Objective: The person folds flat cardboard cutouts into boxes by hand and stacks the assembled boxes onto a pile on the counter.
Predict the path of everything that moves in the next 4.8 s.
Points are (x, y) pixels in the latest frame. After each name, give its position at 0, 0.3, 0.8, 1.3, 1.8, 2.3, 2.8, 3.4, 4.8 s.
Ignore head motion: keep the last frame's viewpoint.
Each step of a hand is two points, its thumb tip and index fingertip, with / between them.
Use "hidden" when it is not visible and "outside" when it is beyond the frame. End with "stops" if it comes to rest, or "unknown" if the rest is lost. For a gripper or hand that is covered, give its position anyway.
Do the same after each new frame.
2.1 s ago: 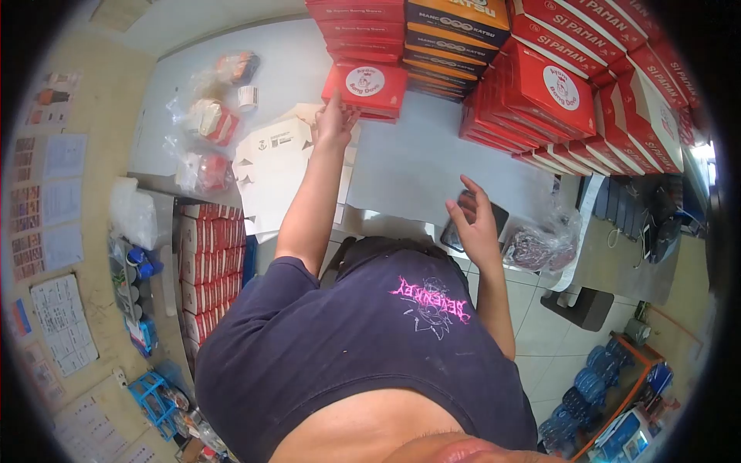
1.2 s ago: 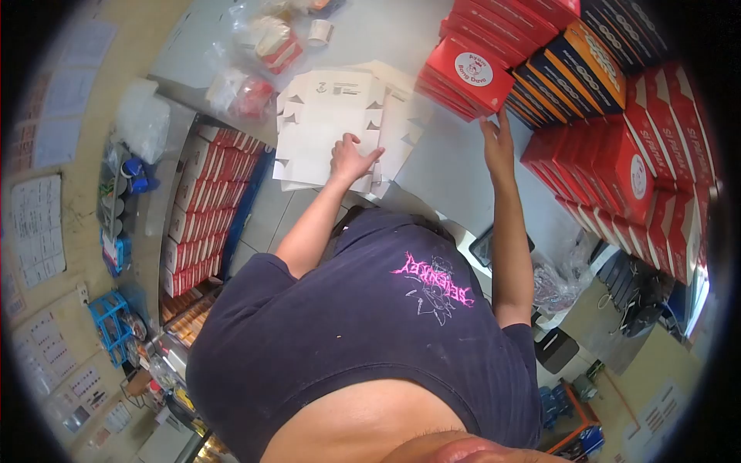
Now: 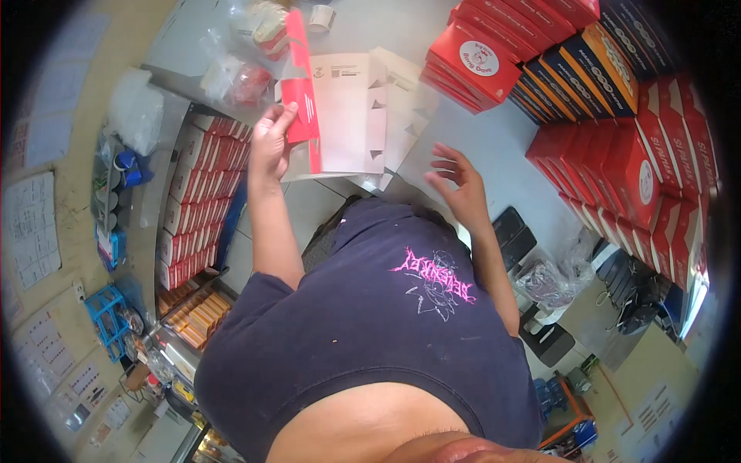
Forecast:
red and white foldable cardboard box: (301, 98) (310, 100) (316, 96) (330, 110) (361, 124) (379, 142) (390, 101) (397, 74) (418, 135)
left hand: (296, 106)/(296, 107) (335, 116)/(331, 93) (382, 138)/(382, 119) (380, 171)/(386, 130) (374, 132)/(370, 115) (409, 142)/(417, 131) (420, 195)/(437, 142) (372, 99)/(398, 86) (403, 134)/(435, 126)
right hand: (430, 174)/(437, 145) (382, 168)/(365, 138) (399, 160)/(400, 135) (400, 163)/(417, 154) (409, 162)/(433, 171) (411, 181)/(440, 159) (444, 189)/(452, 140) (427, 166)/(425, 114) (434, 162)/(446, 149)

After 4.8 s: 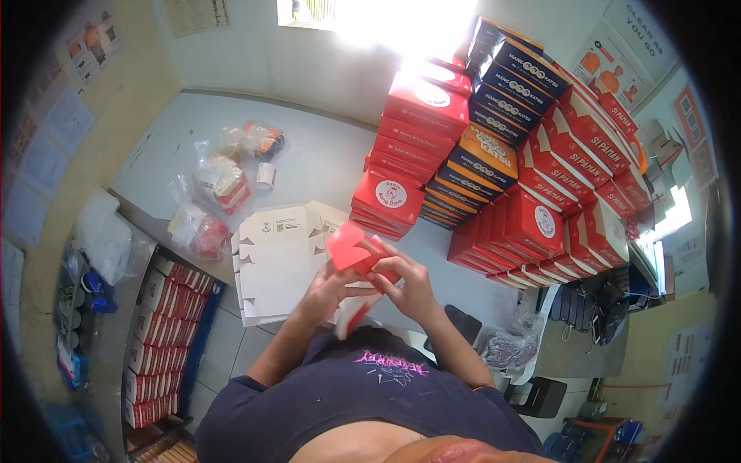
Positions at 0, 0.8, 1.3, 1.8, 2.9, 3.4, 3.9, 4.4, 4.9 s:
red and white foldable cardboard box: (357, 264) (362, 278) (399, 283) (388, 265) (371, 293) (391, 307) (397, 317) (396, 316) (392, 309)
left hand: (347, 263)/(367, 254) (370, 278)/(372, 264) (364, 266)/(401, 209) (382, 298)/(386, 226) (366, 245)/(402, 260) (361, 286)/(367, 262) (365, 293)/(366, 294) (368, 291)/(367, 292) (357, 284)/(360, 276)
right hand: (371, 278)/(377, 267) (379, 288)/(391, 255) (445, 254)/(436, 209) (427, 253)/(411, 243) (404, 263)/(412, 230) (435, 283)/(426, 281) (438, 309)/(436, 309) (439, 306)/(439, 308) (437, 289)/(432, 287)

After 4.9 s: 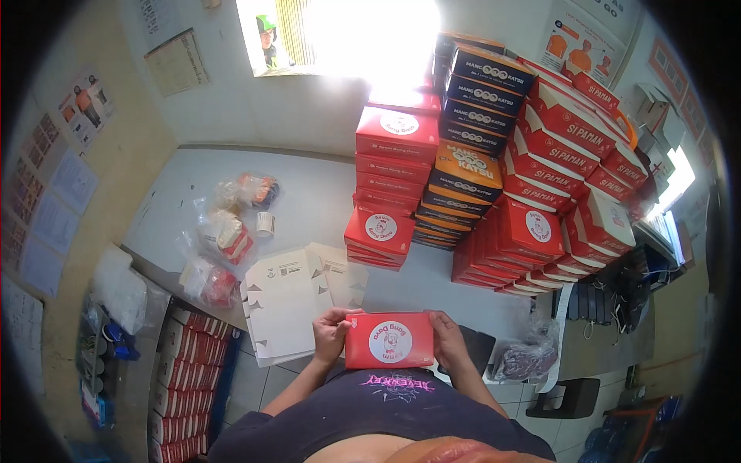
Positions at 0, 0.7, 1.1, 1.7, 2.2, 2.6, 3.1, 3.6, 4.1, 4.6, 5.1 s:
red and white foldable cardboard box: (389, 339) (379, 336) (359, 216) (388, 220) (378, 216) stops
red and white foldable cardboard box: (286, 303) (286, 303) (286, 303) (286, 303) (286, 303) (286, 303) (286, 305) (256, 327) (247, 349) (265, 344) (304, 324)
left hand: (349, 319)/(353, 312) (371, 320)/(352, 317) (347, 225)/(351, 232) (359, 233)/(358, 242) (353, 260)/(343, 259) (337, 309)/(313, 303) (309, 307)/(311, 308) (296, 306)/(290, 290) (325, 317)/(322, 301) (340, 322)/(326, 293) (320, 299)/(320, 291)
right hand: (432, 314)/(428, 313) (413, 299)/(408, 288) (427, 301)/(425, 292) (409, 277)/(425, 257) (413, 267)/(426, 253) (403, 303)/(404, 297) (399, 308)/(394, 308) (335, 333)/(322, 313) (340, 322)/(320, 306) (345, 327)/(342, 304) (365, 333)/(374, 328)

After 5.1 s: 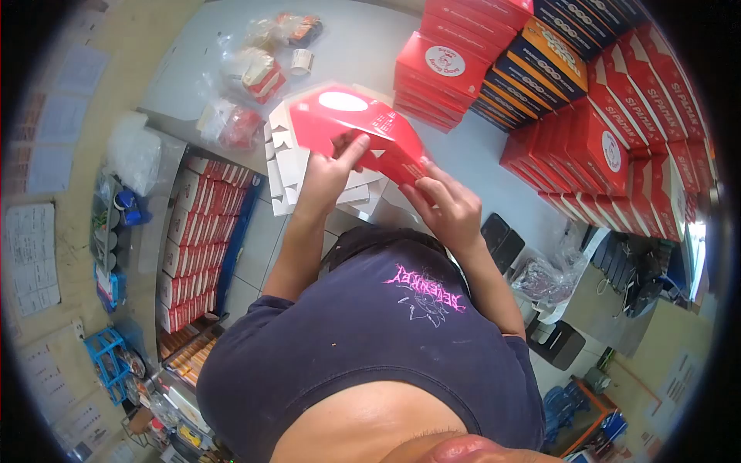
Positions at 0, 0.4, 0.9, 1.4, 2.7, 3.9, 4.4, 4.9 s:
red and white foldable cardboard box: (359, 130) (566, 209) (587, 320) (541, 247) (584, 390) (553, 377) (588, 429) (582, 373)
left hand: (362, 135)/(363, 128) (457, 184)/(450, 163) (481, 206)/(475, 189) (461, 257)/(476, 223) (479, 222)/(482, 204) (458, 228)/(457, 218) (496, 272)/(496, 249) (499, 264)/(508, 168)
right hand: (409, 190)/(423, 185) (468, 206)/(487, 197) (483, 251)/(513, 220) (482, 250)/(480, 200) (497, 253)/(505, 238) (487, 247)/(498, 239) (529, 258)/(550, 225) (591, 233)/(588, 186)

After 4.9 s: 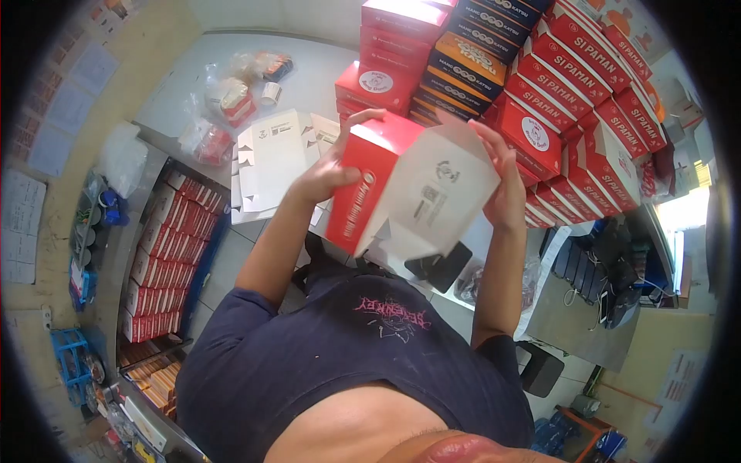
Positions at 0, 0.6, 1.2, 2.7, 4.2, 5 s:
red and white foldable cardboard box: (405, 188) (398, 179) (379, 187) (389, 252) (369, 72) (381, 72)
left hand: (367, 184)/(385, 123) (383, 177)/(386, 130) (345, 145)/(383, 157) (361, 218)/(360, 213) (371, 76)/(370, 95) (329, 177)/(303, 175)
right hand: (471, 156)/(461, 122) (447, 193)/(431, 161) (399, 216)/(410, 173) (436, 237)/(434, 234) (440, 182)/(430, 176) (432, 199)/(422, 197)

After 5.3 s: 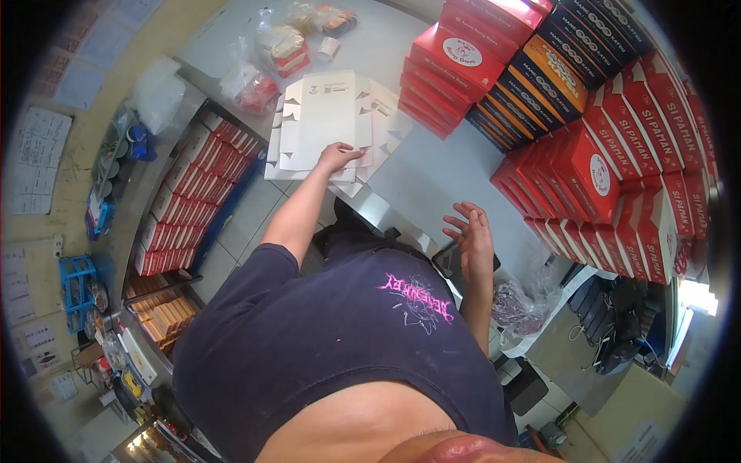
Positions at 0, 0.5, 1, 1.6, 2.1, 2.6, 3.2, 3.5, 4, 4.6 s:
red and white foldable cardboard box: (324, 122) (331, 107) (396, 180) (432, 188) (444, 187) (438, 166) (477, 203) (508, 181) (442, 138) (445, 191)
left hand: (362, 155)/(348, 152) (329, 129)/(334, 130) (368, 145)/(387, 142) (413, 170)/(419, 158) (430, 180)/(435, 162) (395, 123)/(411, 129) (434, 159)/(432, 142) (419, 145)/(433, 142) (413, 219)/(428, 188) (378, 137)/(392, 128)
right hand: (474, 211)/(463, 205) (432, 211)/(441, 186) (426, 207)/(414, 184) (439, 207)/(434, 182) (440, 196)/(447, 168) (435, 196)/(444, 182) (439, 194)/(459, 173) (428, 218)/(473, 168) (444, 221)/(449, 184) (430, 203)/(434, 180)

